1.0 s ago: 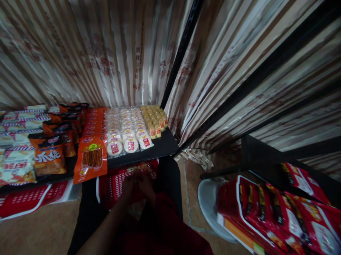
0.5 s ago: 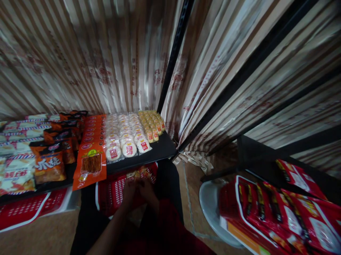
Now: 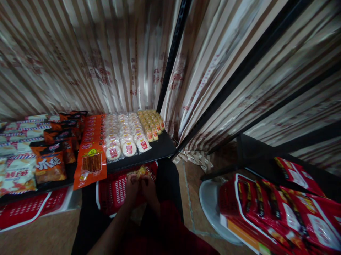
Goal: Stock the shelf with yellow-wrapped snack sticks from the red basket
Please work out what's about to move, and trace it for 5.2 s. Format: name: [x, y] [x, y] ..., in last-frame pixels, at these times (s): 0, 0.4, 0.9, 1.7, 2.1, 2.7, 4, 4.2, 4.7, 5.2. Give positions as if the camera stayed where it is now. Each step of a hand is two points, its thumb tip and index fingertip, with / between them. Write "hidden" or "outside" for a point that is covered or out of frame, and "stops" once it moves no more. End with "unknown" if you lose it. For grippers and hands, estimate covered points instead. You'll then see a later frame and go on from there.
yellow-wrapped snack stick: [141, 172] [144, 170] [148, 163] [158, 151] [161, 147] [165, 140] [162, 131] stops
left hand: [139, 178]/[137, 177] [142, 177]/[140, 173] [148, 167]/[146, 167] [153, 157]/[155, 155] [157, 154]/[159, 150] [162, 148]/[163, 144] [159, 143]/[159, 137] [160, 143]/[159, 138] [159, 142]/[158, 136] [158, 142]/[157, 137]
right hand: [144, 181]/[142, 180] [146, 177]/[145, 177] [148, 169]/[150, 168] [158, 156]/[160, 151] [161, 152]/[163, 146] [164, 145]/[166, 138] [163, 135]/[164, 130] stops

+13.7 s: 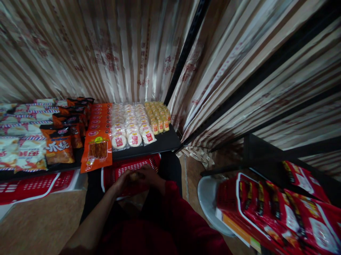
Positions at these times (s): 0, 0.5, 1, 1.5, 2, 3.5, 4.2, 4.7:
yellow-wrapped snack stick: [134, 176] [138, 174] [141, 170] [146, 170] [148, 170] [157, 157] [164, 147] [168, 141]
left hand: [134, 172]/[136, 173] [136, 171]/[137, 172] [137, 168]/[139, 171] [142, 169]/[145, 170] [149, 170]/[152, 170] [159, 159]/[156, 159] [166, 151]/[164, 149] [169, 145]/[167, 143]
right hand: [138, 182]/[134, 172] [141, 179]/[138, 171] [145, 175]/[141, 165] [149, 169]/[147, 161] [150, 162]/[150, 160] [163, 158]/[160, 164] [171, 151]/[165, 149] [168, 149]/[170, 142]

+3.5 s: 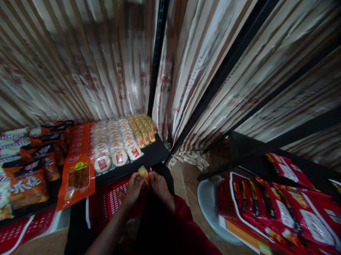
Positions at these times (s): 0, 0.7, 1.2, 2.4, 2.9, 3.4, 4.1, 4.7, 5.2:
yellow-wrapped snack stick: [143, 173] [149, 162] [152, 155] [157, 144] [158, 139] [157, 135] [157, 131] stops
left hand: [145, 176]/[143, 176] [151, 165]/[150, 164] [154, 158]/[152, 156] [159, 144]/[158, 142] [158, 140]/[157, 137] [157, 135]/[157, 133] [156, 129]/[155, 130] [154, 129]/[154, 126] [156, 133]/[156, 132]
right hand: [151, 173]/[149, 180] [157, 165]/[152, 163] [154, 162]/[156, 154] [160, 150]/[162, 143] [158, 149]/[164, 140] [157, 146]/[162, 136] [157, 144]/[158, 133] [157, 144]/[157, 132] [155, 144]/[155, 134]

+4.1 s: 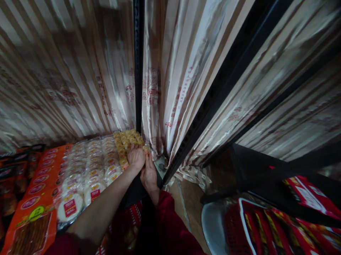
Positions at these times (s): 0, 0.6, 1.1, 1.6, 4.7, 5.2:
left hand: [143, 150]/[142, 150] [141, 151]/[141, 146] [143, 155]/[144, 153] [144, 172]/[149, 166] unknown

